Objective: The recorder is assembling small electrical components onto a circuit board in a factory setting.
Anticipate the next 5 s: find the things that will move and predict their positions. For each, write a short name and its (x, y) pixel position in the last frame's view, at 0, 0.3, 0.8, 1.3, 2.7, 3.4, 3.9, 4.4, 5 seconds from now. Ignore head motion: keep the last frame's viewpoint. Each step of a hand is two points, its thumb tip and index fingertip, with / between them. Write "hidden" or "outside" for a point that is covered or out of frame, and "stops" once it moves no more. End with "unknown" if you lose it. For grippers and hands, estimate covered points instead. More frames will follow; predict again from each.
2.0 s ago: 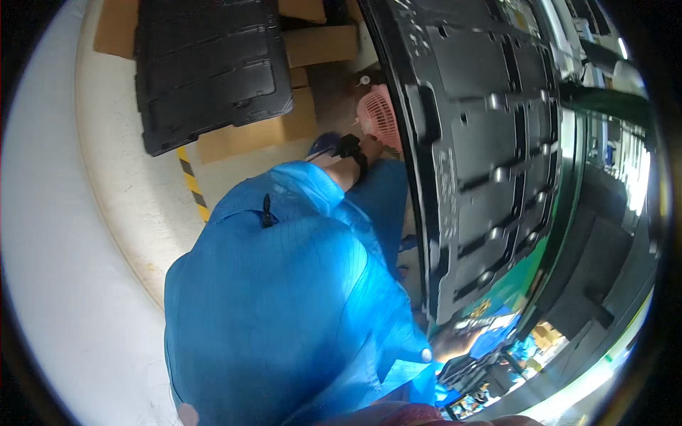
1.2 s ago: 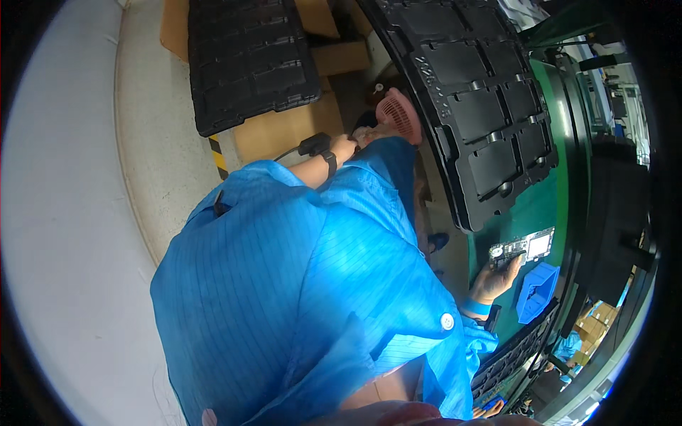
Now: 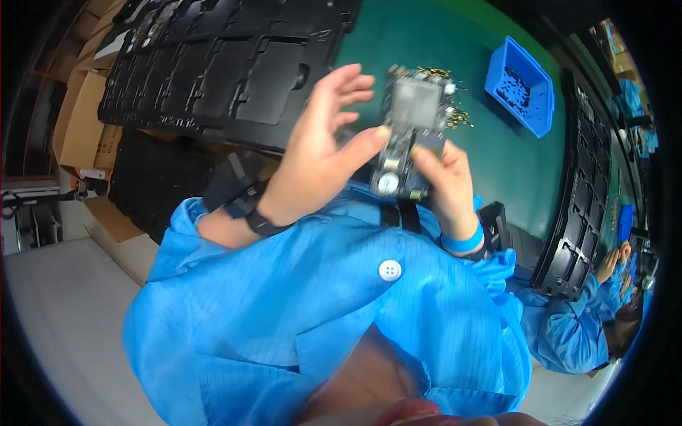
black circuit board: (411, 135) (407, 165) (411, 162) (407, 161) (409, 169) (418, 170) stops
short black cable with gold connectors: hidden hidden hidden hidden (449, 118) (451, 135) (447, 148) (451, 152) (456, 146)
left hand: (379, 128)/(359, 67) (421, 135)/(420, 122) (427, 145)/(422, 121) (417, 128)/(406, 102) (437, 125)/(437, 125) (438, 145)/(438, 136) (431, 168)/(430, 149) (436, 161)/(436, 146) unknown
right hand: (414, 154)/(402, 138) (458, 170)/(460, 151) (439, 104)/(448, 100) (448, 104)/(450, 99) (457, 121)/(459, 106) (454, 135)/(450, 132) (448, 149)/(449, 149) (451, 153)/(453, 154) (455, 148)/(461, 149)

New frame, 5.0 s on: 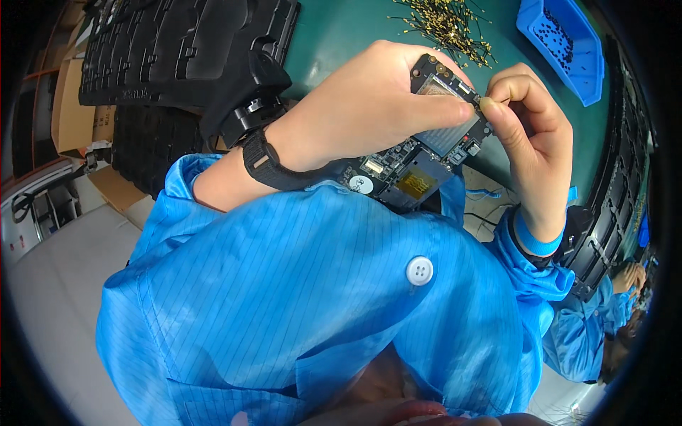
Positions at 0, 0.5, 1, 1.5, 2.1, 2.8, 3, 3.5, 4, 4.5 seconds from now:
black circuit board: (417, 141) (418, 140) (418, 139) (419, 139) (422, 139) (429, 142) (428, 142) (431, 144) (433, 145) (427, 142)
short black cable with gold connectors: (483, 103) (480, 100) (494, 102) (487, 98) (484, 96) (491, 101) (490, 101) (493, 108) (496, 109) (488, 107)

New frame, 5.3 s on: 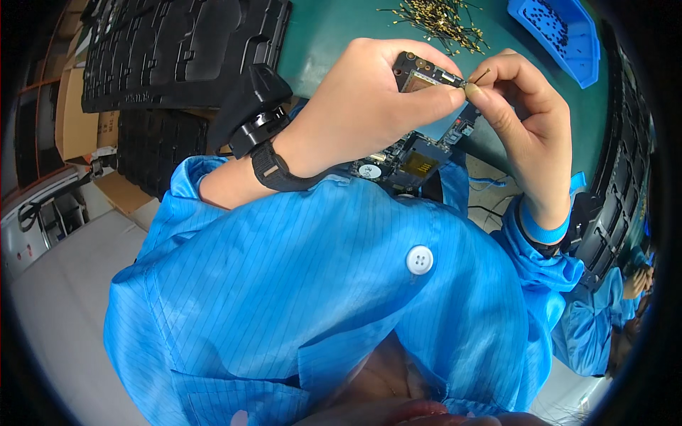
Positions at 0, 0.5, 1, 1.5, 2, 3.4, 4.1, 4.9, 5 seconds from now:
black circuit board: (418, 126) (418, 125) (408, 122) (413, 127) (413, 124) (425, 117) (406, 102) (375, 134) (377, 137)
short black cable with gold connectors: (477, 79) (479, 77) (469, 70) (469, 74) (472, 70) (466, 52) (486, 37) (455, 93) (452, 96)
right hand: (472, 99)/(473, 85) (472, 100)/(469, 86) (463, 96)/(462, 80) (468, 100)/(467, 86) (469, 97)/(466, 81) (494, 76)/(489, 47) (449, 77)/(450, 70) (462, 87)/(443, 87) (459, 93)/(446, 89)

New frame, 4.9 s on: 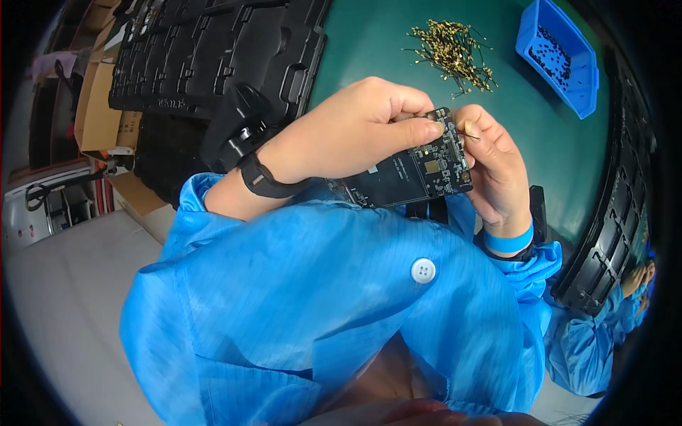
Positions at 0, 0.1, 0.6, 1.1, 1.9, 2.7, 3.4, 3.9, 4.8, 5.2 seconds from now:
black circuit board: (400, 165) (401, 168) (406, 174) (411, 176) (419, 181) (440, 184) (441, 186) (458, 188) (461, 192) (464, 191)
short black cable with gold connectors: (468, 134) (465, 137) (464, 147) (471, 151) (474, 160) (481, 161) (481, 161) (485, 176) stops
left hand: (433, 135)/(424, 145) (434, 137)/(421, 149) (442, 145)/(423, 155) (449, 149)/(426, 156) (450, 160)/(433, 157) (463, 158)/(441, 157) (462, 163)/(440, 161) (456, 179)/(451, 164) (456, 185)/(454, 169) (460, 184)/(454, 169)
right hand: (474, 129)/(458, 129) (470, 134)/(460, 130) (466, 149)/(472, 146) (478, 156)/(481, 150) (489, 169)/(493, 157) (485, 163)/(493, 156) (484, 164)/(491, 156) (479, 181)/(495, 174) (482, 186)/(500, 171) (475, 186)/(483, 171)

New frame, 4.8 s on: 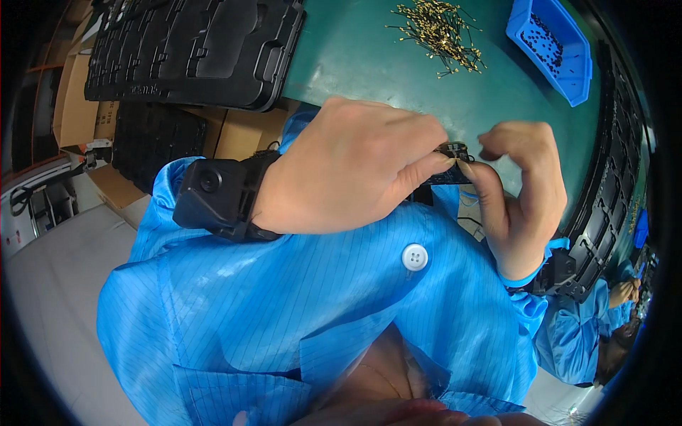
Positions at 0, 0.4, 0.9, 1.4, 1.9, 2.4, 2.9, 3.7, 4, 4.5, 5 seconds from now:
black circuit board: (441, 171) (444, 171) (444, 170) (442, 171) (445, 176) (447, 177) (440, 180) (443, 182) (445, 188) stops
short black cable with gold connectors: (468, 158) (466, 155) (464, 148) (461, 147) (463, 153) (465, 155) (456, 164) (456, 168) (457, 177) stops
left hand: (436, 164)/(433, 146) (439, 162)/(433, 147) (440, 161)/(436, 143) (442, 162)/(436, 143) (440, 164)/(437, 147) (444, 167)/(442, 150) (438, 172)/(436, 157) (437, 179)/(438, 160) (437, 187)/(436, 167) unknown
right hand: (465, 166)/(484, 149) (457, 165)/(466, 149) (465, 159)/(468, 146) (465, 160)/(466, 145) (465, 165)/(470, 150) (465, 167)/(472, 150) (456, 172)/(463, 159) (457, 177)/(465, 160) (455, 194)/(466, 170) (450, 189)/(462, 168) (450, 197)/(461, 174)

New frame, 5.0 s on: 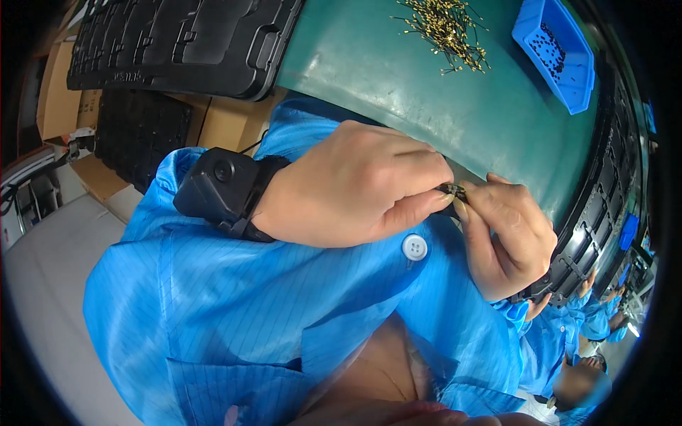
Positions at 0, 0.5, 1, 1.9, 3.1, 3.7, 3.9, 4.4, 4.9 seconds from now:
black circuit board: (448, 202) (446, 198) (449, 197) (449, 202) (446, 179) (447, 191) (447, 193) (439, 193) (314, 132)
short black cable with gold connectors: (457, 193) (465, 181) (462, 181) (458, 194) (452, 140) (457, 153) (457, 152) (449, 146) hidden
left hand: (432, 199)/(434, 184) (435, 191)/(437, 174) (436, 194)/(440, 175) (429, 200)/(438, 182) (437, 162)/(424, 149) (443, 172)/(430, 163) (446, 173)/(430, 166) (445, 165)/(422, 155) (391, 68)/(441, 113)
right hand: (451, 208)/(466, 187) (461, 193)/(474, 179) (459, 189)/(472, 175) (454, 206)/(467, 189) (456, 150)/(456, 149) (461, 160)/(458, 158) (467, 158)/(462, 160) (460, 157)/(453, 155) (455, 105)/(456, 35)

